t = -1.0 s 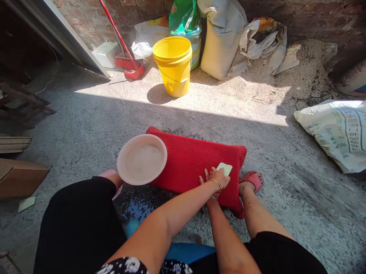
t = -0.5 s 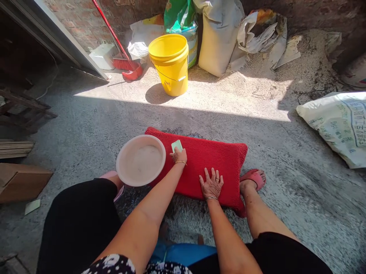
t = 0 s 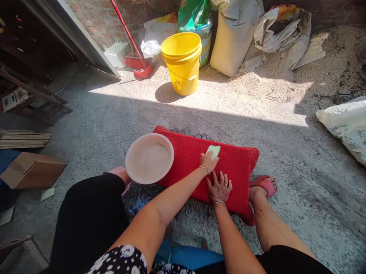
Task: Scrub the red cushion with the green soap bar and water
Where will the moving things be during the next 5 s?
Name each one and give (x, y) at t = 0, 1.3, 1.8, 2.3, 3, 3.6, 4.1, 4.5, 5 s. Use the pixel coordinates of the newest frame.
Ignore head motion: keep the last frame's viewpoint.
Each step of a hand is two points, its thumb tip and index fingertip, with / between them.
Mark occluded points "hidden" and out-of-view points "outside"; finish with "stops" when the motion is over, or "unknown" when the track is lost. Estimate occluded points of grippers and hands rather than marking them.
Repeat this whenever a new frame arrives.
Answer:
pale green soap-shaped scrub brush: (213, 152) (205, 159) (183, 148) (222, 167) (222, 167) (211, 164) (197, 182) (184, 189) (203, 183)
left hand: (218, 159)/(212, 152) (213, 167)/(205, 159) (191, 152)/(183, 149) (224, 173)/(220, 164) (224, 174)/(220, 165) (213, 173)/(208, 162) (189, 187)/(193, 180) (177, 193)/(182, 184) (160, 164)/(161, 155)
right hand: (210, 178)/(215, 172) (211, 179)/(213, 172) (208, 178)/(213, 172) (212, 179)/(216, 173) (211, 181)/(214, 173) (210, 179)/(214, 173) (204, 189)/(198, 174) (186, 197)/(186, 187) (199, 189)/(204, 181)

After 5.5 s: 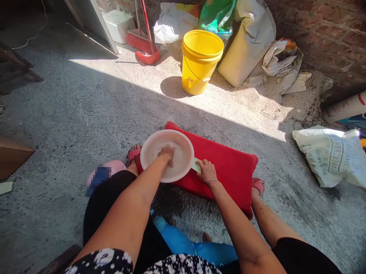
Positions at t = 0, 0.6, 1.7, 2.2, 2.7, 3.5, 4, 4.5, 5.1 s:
pale green soap-shaped scrub brush: (196, 166) (209, 173) (222, 185) (193, 179) (212, 186) (194, 195) (214, 200) (232, 202) (234, 198)
right hand: (198, 172)/(196, 163) (211, 180)/(211, 172) (224, 192)/(222, 182) (197, 188)/(195, 178) (215, 196)/(213, 185) (197, 203)/(194, 193) (220, 208)/(212, 204) (238, 211)/(233, 203) (241, 208)/(236, 196)

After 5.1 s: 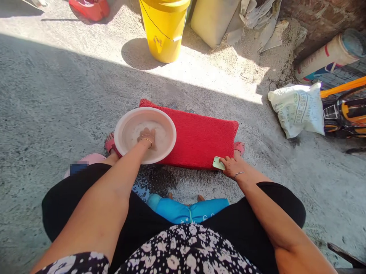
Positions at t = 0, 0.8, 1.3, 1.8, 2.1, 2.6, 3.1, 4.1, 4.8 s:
pale green soap-shaped scrub brush: (219, 163) (181, 157) (182, 150) (183, 144) (184, 144) (223, 148) (203, 151) (216, 159) (202, 160)
left hand: (157, 150)/(154, 132) (157, 151)/(155, 133) (157, 151)/(155, 133) (156, 151)/(154, 133) (156, 149)/(154, 134) (156, 150)/(154, 134) (156, 150)/(153, 133) (152, 144)/(153, 139) (160, 155)/(162, 153)
right hand: (225, 170)/(221, 161) (183, 164)/(183, 158) (183, 157)/(183, 151) (185, 150)/(183, 145) (187, 150)/(185, 144) (219, 153)/(225, 148) (200, 157)/(204, 149) (210, 165)/(218, 157) (199, 169)/(203, 158)

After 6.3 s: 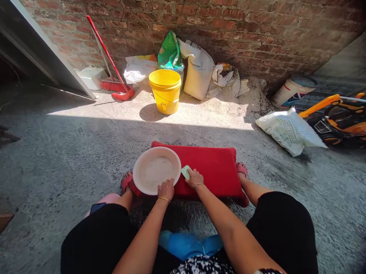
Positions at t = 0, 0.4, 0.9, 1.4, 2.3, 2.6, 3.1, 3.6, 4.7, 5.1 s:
pale green soap-shaped scrub brush: (186, 173) (226, 171) (215, 165) (187, 160) (192, 155) (229, 160) (184, 152) (212, 152) (213, 166) (202, 174)
right hand: (185, 179)/(187, 170) (221, 173)/(228, 170) (212, 170)/(217, 164) (185, 166)/(188, 159) (191, 161)/(193, 154) (225, 163)/(231, 160) (184, 158)/(186, 152) (209, 155)/(214, 152) (211, 170)/(210, 165) (205, 180)/(203, 173)

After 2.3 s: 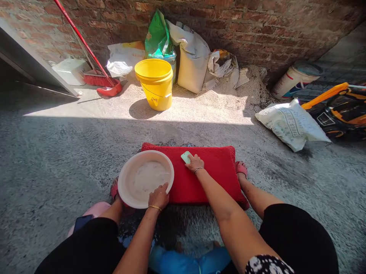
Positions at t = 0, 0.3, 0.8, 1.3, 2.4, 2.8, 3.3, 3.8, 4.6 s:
pale green soap-shaped scrub brush: (187, 158) (228, 162) (178, 155) (209, 153) (210, 169) (198, 179) (174, 156) (181, 151) (193, 152)
right hand: (186, 164)/(188, 157) (223, 165)/(230, 162) (177, 161)/(180, 154) (205, 157)/(211, 153) (208, 174)/(207, 167) (201, 186)/(199, 177) (175, 161)/(176, 156) (183, 154)/(183, 152) (196, 157)/(194, 153)

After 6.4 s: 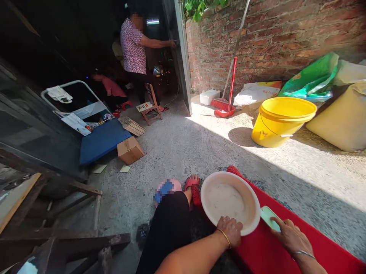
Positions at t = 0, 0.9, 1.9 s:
pale green soap-shaped scrub brush: (271, 218) (262, 216) (287, 224)
left hand: (239, 237)/(239, 229) (235, 227)/(239, 220) (235, 227)/(238, 219)
right hand: (271, 226)/(266, 219) (267, 227)/(263, 216) (293, 239)/(288, 224)

